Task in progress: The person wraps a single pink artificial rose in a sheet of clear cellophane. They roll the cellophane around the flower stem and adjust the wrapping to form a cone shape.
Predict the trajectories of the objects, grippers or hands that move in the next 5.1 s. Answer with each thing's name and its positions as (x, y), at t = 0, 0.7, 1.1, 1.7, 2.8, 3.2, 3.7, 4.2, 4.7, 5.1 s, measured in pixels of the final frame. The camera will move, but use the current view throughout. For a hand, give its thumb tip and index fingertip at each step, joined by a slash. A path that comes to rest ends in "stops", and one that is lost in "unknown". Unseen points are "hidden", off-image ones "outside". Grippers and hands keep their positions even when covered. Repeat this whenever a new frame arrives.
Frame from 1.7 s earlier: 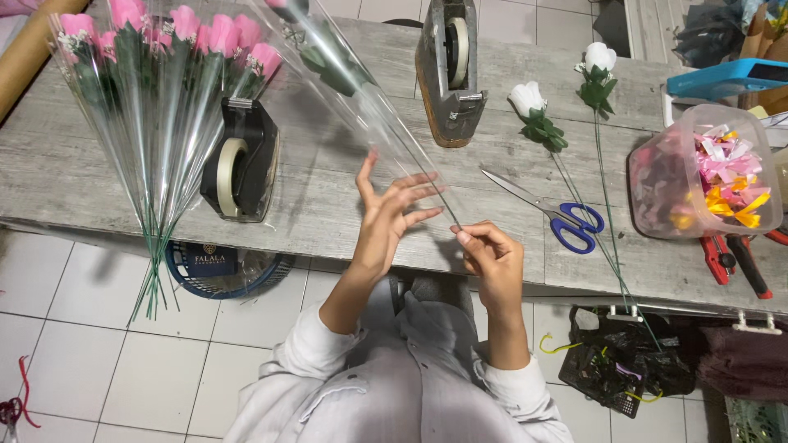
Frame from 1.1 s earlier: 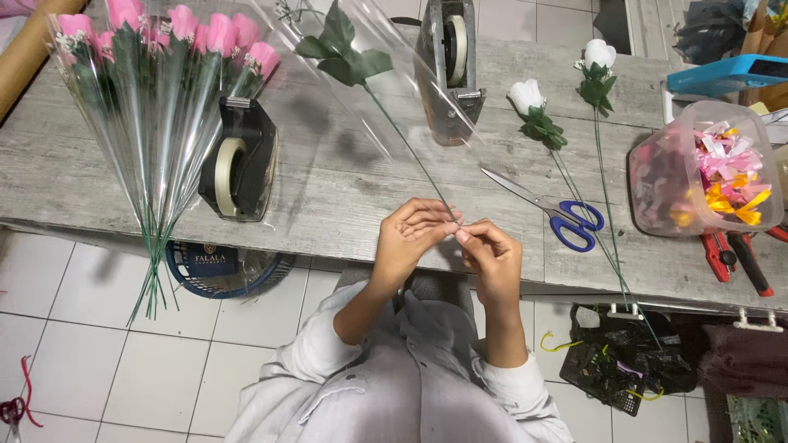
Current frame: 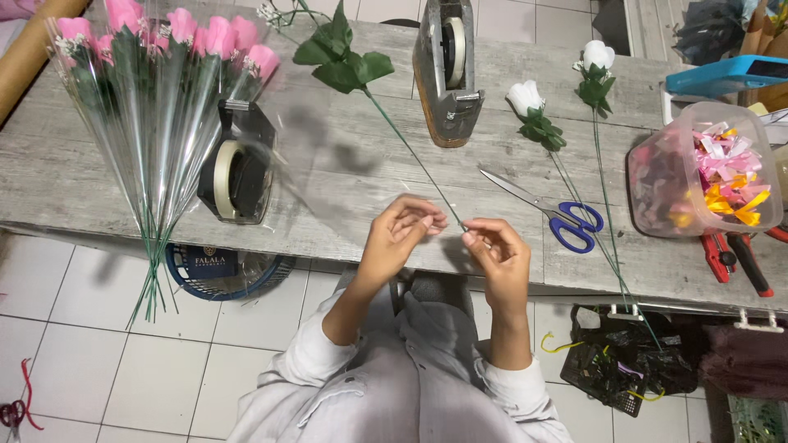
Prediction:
pink artificial rose: (366, 90) (340, 139) (351, 147) (323, 149) (344, 186) (166, 202) (311, 152) (346, 162) (391, 134) (577, 69)
clear cellophane sheet: (302, 154) (315, 199) (310, 205) (305, 221) (355, 259) (318, 237) (322, 243) (329, 249) (360, 218) (397, 243)
left hand: (431, 218)/(435, 207) (442, 218)/(445, 215) (439, 225)/(442, 228) (423, 231)/(420, 239) (452, 249)/(455, 260) (382, 225)/(382, 230) (433, 247)/(432, 250) (452, 250)/(450, 251) (477, 238)/(476, 237) (487, 281)/(490, 250)
right hand: (464, 233)/(468, 225) (454, 233)/(455, 228) (455, 248)/(455, 245) (461, 274)/(464, 278) (512, 304)/(509, 310) (571, 303)/(573, 301) (639, 258)/(645, 259) (624, 257)/(628, 256) (491, 268)/(487, 261) (492, 250)/(486, 241)

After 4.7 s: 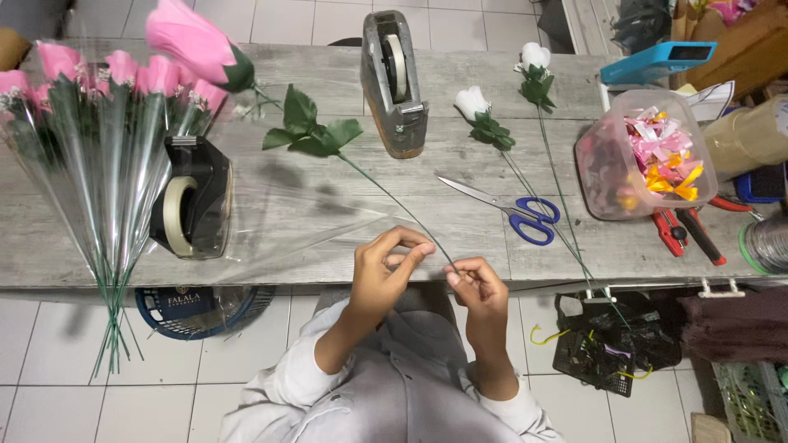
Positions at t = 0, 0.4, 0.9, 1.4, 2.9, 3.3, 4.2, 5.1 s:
pink artificial rose: (339, 154) (504, 75) (361, 193) (409, 172) (348, 119) (493, 9) (435, 178) (393, 177)
clear cellophane sheet: (314, 240) (352, 261) (367, 229) (352, 206) (452, 249) (442, 209) (412, 191) (389, 224)
left hand: (431, 246)/(430, 245) (444, 287)/(443, 257) (298, 179)/(330, 155) (236, 158)/(297, 141) (430, 273)/(417, 234) (410, 303)/(369, 208) (336, 204)/(354, 217) (342, 291)/(324, 286)
right hand: (452, 273)/(448, 266) (451, 255)/(445, 246) (481, 256)/(484, 257) (483, 246)/(484, 240) (489, 210)/(503, 220) (535, 167)/(537, 182) (511, 239)/(506, 233) (482, 232)/(479, 234)

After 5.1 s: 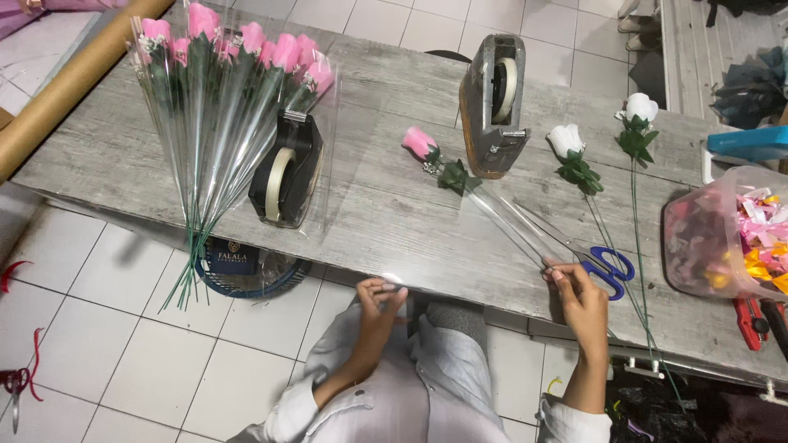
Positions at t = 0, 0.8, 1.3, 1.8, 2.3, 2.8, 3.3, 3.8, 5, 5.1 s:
pink artificial rose: (475, 196) (471, 246) (460, 254) (473, 239) (474, 244) (479, 235) (474, 239) (475, 239) (465, 249) (464, 250)
clear cellophane sheet: (462, 240) (465, 248) (475, 240) (494, 242) (495, 247) (487, 226) (488, 238) (483, 238) (475, 248) (474, 249)
left hand: (403, 293)/(383, 282) (408, 287)/(405, 298) (431, 216)/(437, 225) (470, 250)/(470, 214) (462, 262)/(471, 225) (507, 319)/(533, 298) (516, 304)/(519, 287) (512, 290)/(508, 263) (476, 282)/(482, 246) (483, 294)/(492, 255)
right hand: (556, 271)/(550, 273) (565, 304)/(557, 296) (545, 309)/(546, 298) (551, 303)/(555, 294) (562, 319)/(563, 314) (563, 316)/(559, 314) (559, 322)/(556, 316) (562, 326)/(564, 320) (567, 336)/(563, 327) (567, 335)/(563, 329)

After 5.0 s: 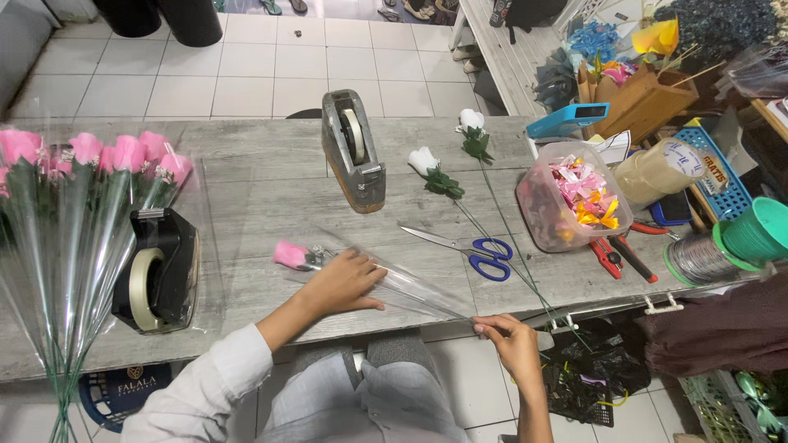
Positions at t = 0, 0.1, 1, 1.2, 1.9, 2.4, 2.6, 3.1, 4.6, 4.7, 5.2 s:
pink artificial rose: (367, 283) (366, 284) (368, 286) (369, 288) (369, 293) (371, 294) (371, 298) (374, 299) (374, 300) (375, 300) (381, 290)
left hand: (385, 310)/(380, 275) (394, 318)/(391, 280) (390, 305)/(375, 282) (387, 308)/(380, 279) (374, 312)/(355, 285) (365, 310)/(358, 289) (365, 304)/(363, 288) (366, 307)/(371, 287) (374, 309)/(359, 289) (373, 310)/(358, 290) (372, 315)/(363, 278)
right hand: (478, 327)/(473, 320) (476, 326)/(472, 322) (479, 331)/(474, 328) (482, 331)/(477, 330) (478, 331)/(475, 331) (483, 335)/(479, 336) (486, 332)/(481, 333) (486, 336)/(480, 331) (488, 334)/(487, 336) (488, 338)/(486, 340) (492, 332)/(488, 331)

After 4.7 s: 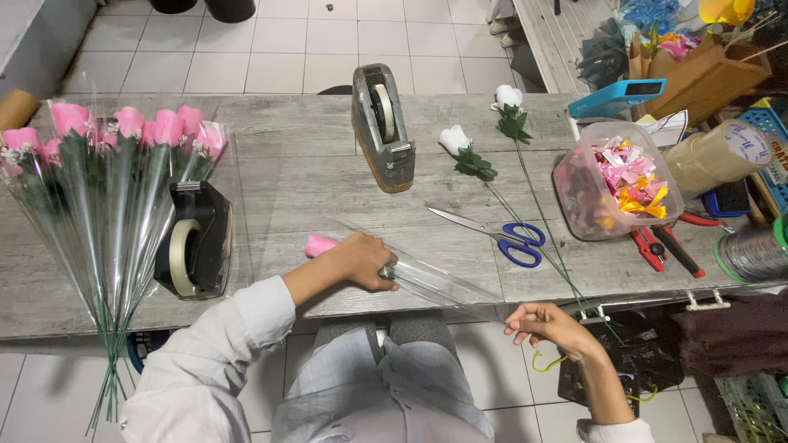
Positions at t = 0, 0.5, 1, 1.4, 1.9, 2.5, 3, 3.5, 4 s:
pink artificial rose: (399, 279) (405, 270) (405, 269) (406, 269) (406, 270) (407, 270) (412, 266) (418, 268) (409, 266)
clear cellophane sheet: (406, 271) (408, 264) (411, 264) (412, 264) (409, 265) (413, 264) (421, 262) (422, 262) (415, 262)
left hand: (397, 289)/(382, 269) (396, 295)/(388, 257) (418, 283)/(422, 261) (420, 286)/(421, 254) (418, 281)/(415, 258) (408, 280)/(418, 256) (428, 284)/(425, 258) (427, 288)/(419, 254) (432, 287)/(426, 257)
right hand: (513, 324)/(511, 326) (517, 318)/(513, 317) (517, 315)/(513, 309) (518, 311)/(513, 301) (521, 307)/(517, 292) (521, 310)/(517, 310) (527, 312)/(522, 308) (535, 317)/(536, 308) (520, 315)/(517, 306)

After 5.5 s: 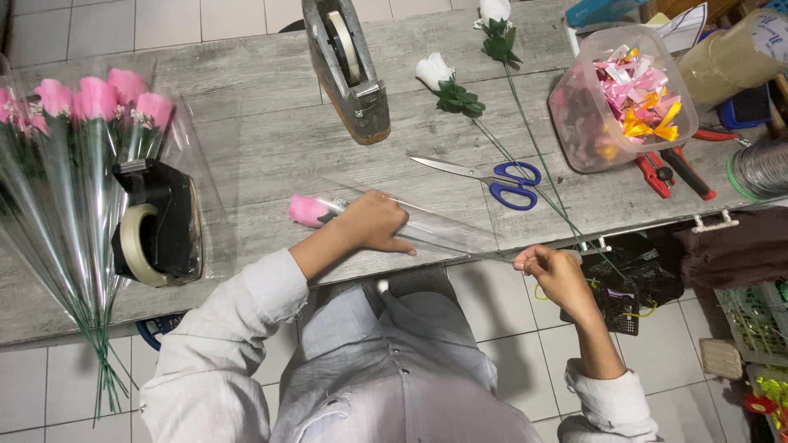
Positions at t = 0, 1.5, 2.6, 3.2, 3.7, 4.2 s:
left hand: (411, 252)/(394, 226) (412, 248)/(402, 225) (426, 252)/(419, 216) (425, 247)/(419, 218) (424, 249)/(426, 213) (398, 230)/(409, 210)

